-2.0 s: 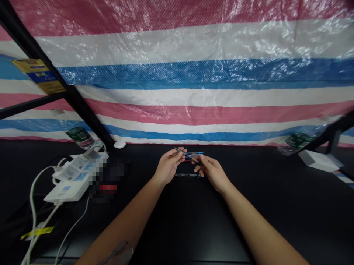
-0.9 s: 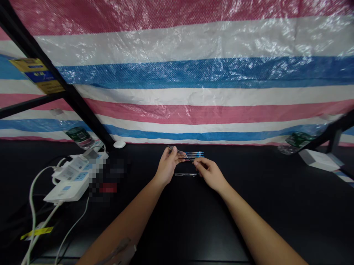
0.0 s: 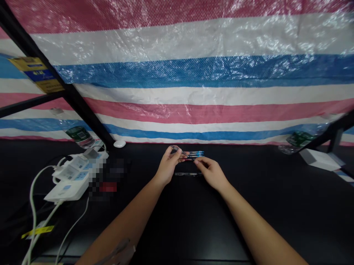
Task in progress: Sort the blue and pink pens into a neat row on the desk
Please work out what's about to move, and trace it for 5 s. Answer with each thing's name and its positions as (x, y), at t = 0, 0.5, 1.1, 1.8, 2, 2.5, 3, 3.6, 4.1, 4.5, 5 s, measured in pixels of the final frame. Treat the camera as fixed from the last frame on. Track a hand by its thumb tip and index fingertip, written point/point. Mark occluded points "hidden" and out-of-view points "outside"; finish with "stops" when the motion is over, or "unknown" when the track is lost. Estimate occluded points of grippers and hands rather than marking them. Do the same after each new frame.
clear pen with black grip: (183, 153) (186, 154) (191, 157) (190, 156) (189, 156) (190, 156) (189, 156) (188, 155) (194, 154) stops
left hand: (182, 150)/(181, 151) (180, 149)/(178, 150) (187, 154)/(186, 154) (190, 158)/(192, 155) (189, 157)/(190, 155) (189, 157)/(191, 154) (188, 156)/(190, 154) (186, 154)/(187, 151) (187, 156)/(186, 151) (188, 157)/(188, 152) (189, 158)/(189, 153)
right hand: (195, 161)/(192, 163) (199, 161)/(197, 158) (196, 162)/(195, 160) (194, 161)/(196, 168) (195, 161)/(195, 165) (198, 157)/(194, 167) (199, 156)/(194, 166) (199, 156)/(195, 165) (213, 149)/(200, 149) (214, 149)/(203, 151) (216, 149)/(206, 152)

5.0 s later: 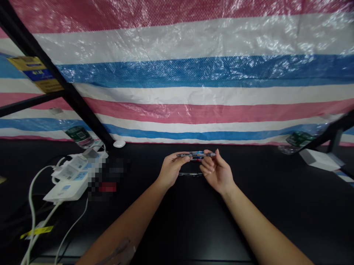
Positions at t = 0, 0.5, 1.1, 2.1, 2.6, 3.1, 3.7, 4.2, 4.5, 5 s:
clear pen with black grip: (196, 155) (193, 155) (188, 170) stops
pink pen: (194, 160) (194, 160) (194, 160) (190, 156) (189, 156) (189, 155) (193, 159) (191, 158) (188, 156) (182, 154)
left hand: (189, 158)/(188, 154) (185, 155)/(185, 152) (189, 178)/(192, 171) (181, 151)/(184, 148) (177, 148)/(180, 148) (179, 149)/(182, 149) (186, 155)/(187, 155) (188, 157)/(187, 157) (187, 155)/(185, 155) (176, 146)/(177, 151)
right hand: (216, 149)/(206, 152) (201, 157)/(201, 153) (193, 166)/(192, 169) (203, 152)/(205, 168) (201, 155)/(195, 161) (196, 160)/(196, 156) (195, 161)/(197, 163) (194, 163)/(193, 161) stops

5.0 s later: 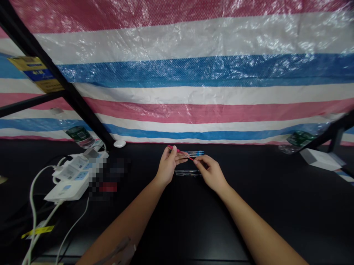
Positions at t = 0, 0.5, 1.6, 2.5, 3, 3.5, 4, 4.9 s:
pink pen: (183, 153) (183, 152) (188, 156) stops
left hand: (176, 145)/(177, 151) (178, 147)/(178, 150) (188, 154)/(185, 153) (189, 156)/(187, 156) (189, 156)/(187, 157) (191, 158)/(190, 157) (191, 159)/(191, 157) (192, 160)/(193, 158)

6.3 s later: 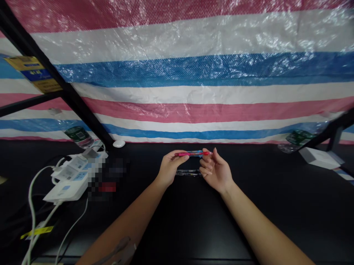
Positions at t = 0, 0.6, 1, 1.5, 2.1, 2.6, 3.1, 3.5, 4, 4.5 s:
pink pen: (192, 154) (189, 158) (188, 169) stops
left hand: (188, 157)/(186, 152) (186, 159)/(186, 155) (191, 179)/(194, 168) (193, 179)/(194, 170) (180, 149)/(184, 147) (177, 147)/(180, 148) (178, 147)/(180, 151) (185, 154)/(185, 151) (187, 155)/(187, 152) (188, 157)/(187, 155)
right hand: (213, 149)/(204, 151) (198, 159)/(197, 159) (194, 166)/(194, 168) (199, 159)/(198, 159) (203, 151)/(205, 165) (199, 157)/(198, 153) (200, 154)/(194, 157) (199, 155)/(194, 158) (196, 160)/(198, 157) (193, 163)/(196, 162)

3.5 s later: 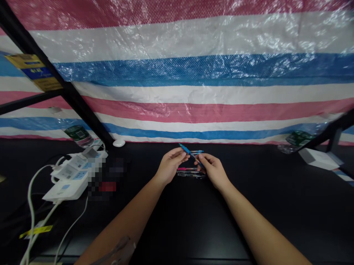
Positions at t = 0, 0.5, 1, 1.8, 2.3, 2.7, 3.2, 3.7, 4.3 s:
left hand: (186, 153)/(185, 150) (188, 155)/(188, 151) (189, 157)/(188, 155) (184, 150)/(183, 152) (182, 149)/(181, 151) (185, 151)/(184, 153) (191, 158)/(191, 156) stops
right hand: (199, 155)/(195, 158) (196, 160)/(199, 157) (193, 162)/(197, 161) (195, 161)/(193, 162) (200, 159)/(200, 155) (198, 161)/(198, 155) (197, 158)/(194, 161) (194, 160)/(195, 166) (196, 159)/(193, 170)

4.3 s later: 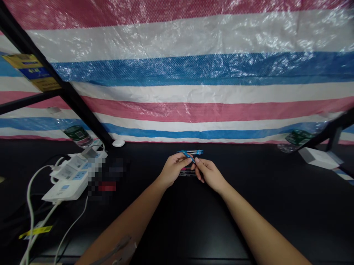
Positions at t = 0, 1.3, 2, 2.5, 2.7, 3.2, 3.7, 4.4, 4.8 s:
blue pen: (189, 157) (191, 153) (193, 155) (191, 165) stops
left hand: (192, 159)/(193, 157) (186, 154)/(186, 150) (186, 156)/(185, 152) (192, 174)/(192, 163) (193, 178)/(194, 166) (193, 179)/(195, 167) (188, 158)/(190, 157) (179, 149)/(181, 148) (177, 147)/(180, 148)
right hand: (195, 158)/(192, 169) (211, 148)/(201, 151) (208, 149)/(201, 153) (196, 161)/(196, 164) (199, 158)/(196, 157) (199, 157)/(199, 155) (205, 150)/(206, 160) (204, 152)/(200, 156) (205, 151)/(198, 153)

